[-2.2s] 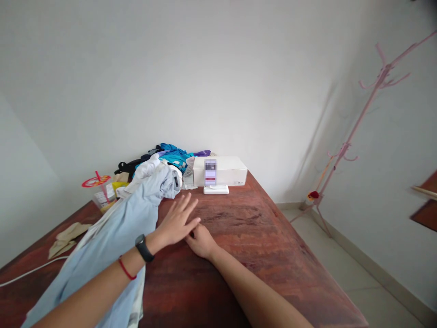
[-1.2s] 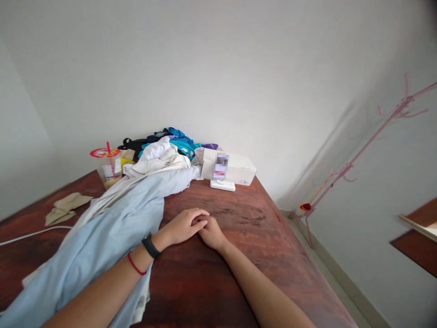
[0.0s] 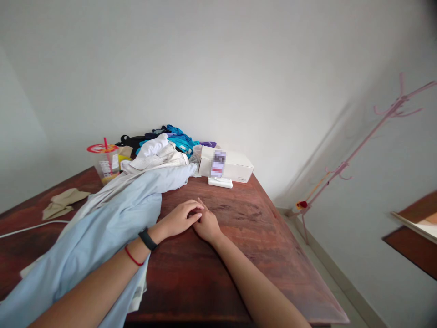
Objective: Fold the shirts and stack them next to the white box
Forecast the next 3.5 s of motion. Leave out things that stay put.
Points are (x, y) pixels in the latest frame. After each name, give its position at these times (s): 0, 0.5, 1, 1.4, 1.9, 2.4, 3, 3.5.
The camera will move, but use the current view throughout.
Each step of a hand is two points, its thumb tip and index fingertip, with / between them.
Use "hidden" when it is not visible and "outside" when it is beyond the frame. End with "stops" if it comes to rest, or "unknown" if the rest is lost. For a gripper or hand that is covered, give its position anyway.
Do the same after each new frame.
left hand: (200, 214)/(206, 210) (200, 214)/(205, 212) (203, 215)/(205, 214) (202, 211)/(202, 212) (201, 211)/(202, 214) (202, 213)/(202, 215) (201, 217)/(202, 219) (202, 228)/(201, 231)
right hand: (195, 220)/(187, 210) (193, 220)/(189, 214) (212, 212)/(209, 216) (212, 212)/(209, 216) (213, 212)/(210, 216) (214, 212)/(211, 215) (211, 214)/(209, 218) (211, 215)/(208, 219)

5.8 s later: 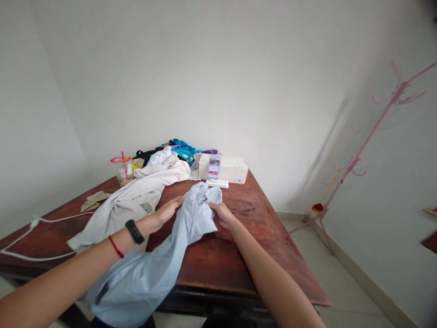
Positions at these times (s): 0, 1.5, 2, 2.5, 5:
light blue button-up shirt: (171, 248) (175, 235) (185, 245) (186, 249) (183, 264)
left hand: (186, 200)/(189, 200) (144, 185)/(146, 182) (167, 202)/(167, 190) (185, 229)/(190, 226) unknown
right hand: (206, 203)/(205, 200) (237, 192)/(236, 191) (238, 190)/(236, 188) (202, 251)/(195, 238) (217, 202)/(215, 207)

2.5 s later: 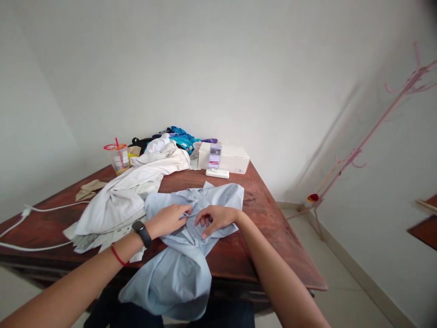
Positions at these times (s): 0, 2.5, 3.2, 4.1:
light blue button-up shirt: (188, 239) (193, 252) (193, 264) (197, 246)
right hand: (204, 240)/(196, 227) (218, 192)/(216, 197) (217, 230)/(216, 217) (217, 187)/(219, 182)

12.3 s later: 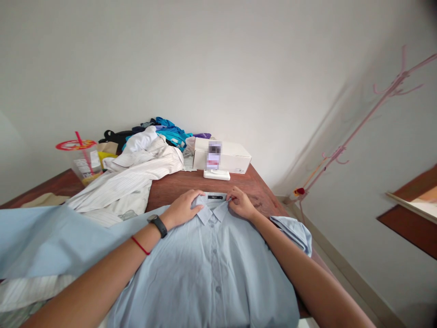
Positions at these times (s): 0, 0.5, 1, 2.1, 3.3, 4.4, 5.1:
light blue button-up shirt: (208, 264) (209, 264) (212, 252) (215, 263) stops
left hand: (202, 206)/(206, 196) (202, 202)/(201, 189) (209, 187)/(204, 183) (213, 232)/(214, 213) stops
right hand: (232, 204)/(227, 203) (230, 198)/(225, 196) (237, 191)/(230, 189) (234, 194)/(233, 191) stops

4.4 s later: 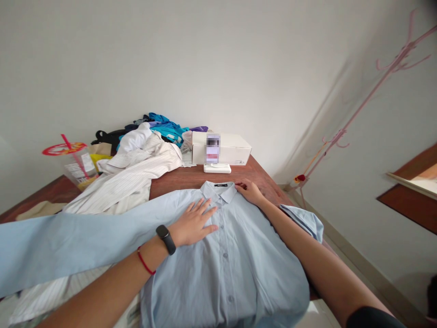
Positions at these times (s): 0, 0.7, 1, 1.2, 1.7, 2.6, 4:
right hand: (236, 186)/(234, 185) (237, 186)/(235, 185) (236, 186)/(235, 185) (237, 186)/(235, 185) (242, 187)/(236, 178) (317, 230)/(316, 229) (366, 272)/(369, 270)

